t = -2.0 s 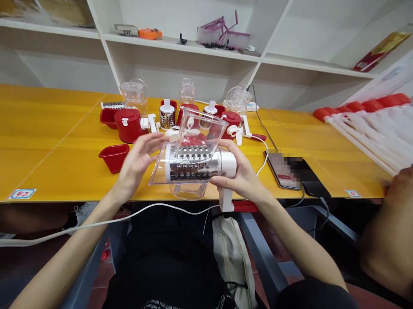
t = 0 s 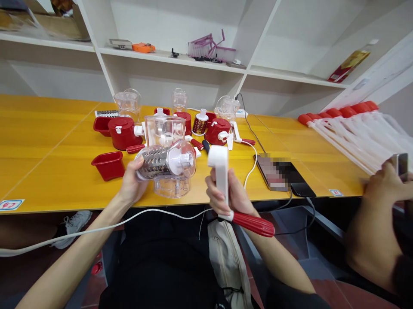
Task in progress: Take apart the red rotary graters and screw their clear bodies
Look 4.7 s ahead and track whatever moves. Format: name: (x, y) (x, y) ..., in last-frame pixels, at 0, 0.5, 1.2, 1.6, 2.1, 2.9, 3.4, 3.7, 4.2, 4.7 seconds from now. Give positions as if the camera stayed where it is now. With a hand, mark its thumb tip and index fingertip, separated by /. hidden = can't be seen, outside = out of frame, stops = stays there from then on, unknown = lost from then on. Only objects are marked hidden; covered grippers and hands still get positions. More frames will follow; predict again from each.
clear plastic grater body: (168, 155) (152, 160) (158, 163) (156, 159) (183, 160) (179, 156) (154, 166) (134, 167) (102, 156) (95, 145)
steel grater drum: (159, 162) (142, 166) (148, 172) (141, 172) (112, 188) (149, 159) (151, 153) stops
white crank handle with red grip: (222, 185) (215, 175) (215, 170) stops
red food pusher: (108, 166) (108, 166) (108, 166) (108, 166) (108, 166) (108, 166) (108, 166) (103, 164) (64, 157) hidden
left hand: (143, 153)/(157, 150) (126, 157)/(143, 154) (132, 167)/(149, 159) (113, 156)/(144, 154) (113, 185)/(100, 181) (155, 166)/(148, 153) (123, 170)/(106, 156) (119, 171)/(95, 151) (93, 166)/(59, 153) unknown
right hand: (232, 170)/(211, 186) (208, 171)/(212, 169) (186, 176)/(192, 148) (155, 181)/(176, 141) (182, 175)/(204, 152) (173, 180)/(198, 152) (152, 191)/(172, 161) (131, 193)/(150, 161) (109, 180)/(121, 148) (105, 172)/(113, 139)

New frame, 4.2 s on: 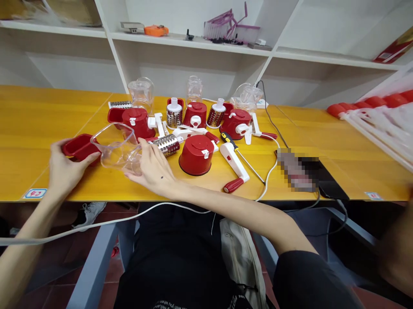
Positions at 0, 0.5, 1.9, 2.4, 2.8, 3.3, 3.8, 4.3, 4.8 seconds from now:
clear plastic grater body: (118, 148) (111, 136) (114, 140) stops
white crank handle with red grip: (234, 163) (234, 163) (258, 161) (216, 207) (206, 193) (199, 187) (198, 188) (195, 192) (196, 195)
red food pusher: (81, 149) hidden (171, 165) stops
right hand: (124, 172)/(135, 140) (121, 165)/(127, 131) (255, 171)/(264, 158) (214, 225)/(215, 189) (230, 211)/(215, 201) (229, 192)/(219, 198) (220, 186)/(209, 173) (183, 190)/(181, 185) (182, 188)/(185, 187)

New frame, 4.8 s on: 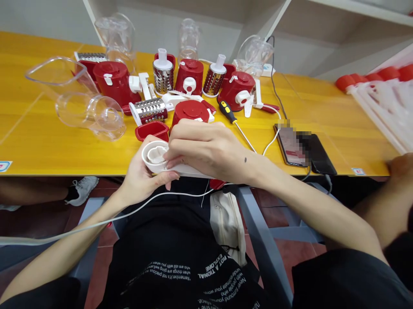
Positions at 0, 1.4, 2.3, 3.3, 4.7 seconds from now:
white crank handle with red grip: (183, 167) (195, 179) (194, 186) (196, 193) (193, 184)
left hand: (181, 172)/(168, 159) (184, 188)/(175, 167) (181, 187)/(170, 174) (188, 192)/(176, 174) (175, 182)/(171, 167)
right hand: (165, 158)/(171, 160) (178, 161)/(164, 164) (182, 166)/(171, 171) (173, 177)/(175, 180) (211, 136)/(214, 122)

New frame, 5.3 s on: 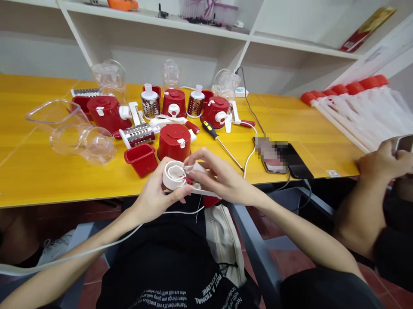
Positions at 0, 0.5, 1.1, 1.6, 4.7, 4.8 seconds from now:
clear plastic grater body: (73, 133) (73, 133) (73, 133) (73, 133) (231, 159) (219, 166)
white crank handle with red grip: (192, 180) (213, 157) (213, 145) (209, 141) (208, 135) (208, 135)
red food pusher: (141, 160) (141, 160) (141, 158) (142, 156) (148, 149) (148, 149)
red grater base: (174, 143) (174, 143) (174, 143) (174, 143) (182, 137) (181, 135)
left hand: (196, 187)/(185, 175) (180, 166)/(169, 147) (148, 167)/(132, 145) (150, 168)/(130, 143) (181, 143)/(186, 120) (183, 141)/(187, 120)
right hand: (192, 173)/(189, 167) (207, 156)/(207, 150) (210, 137)/(212, 134) (203, 150)/(204, 139) (219, 202)/(238, 135) (210, 204)/(230, 140)

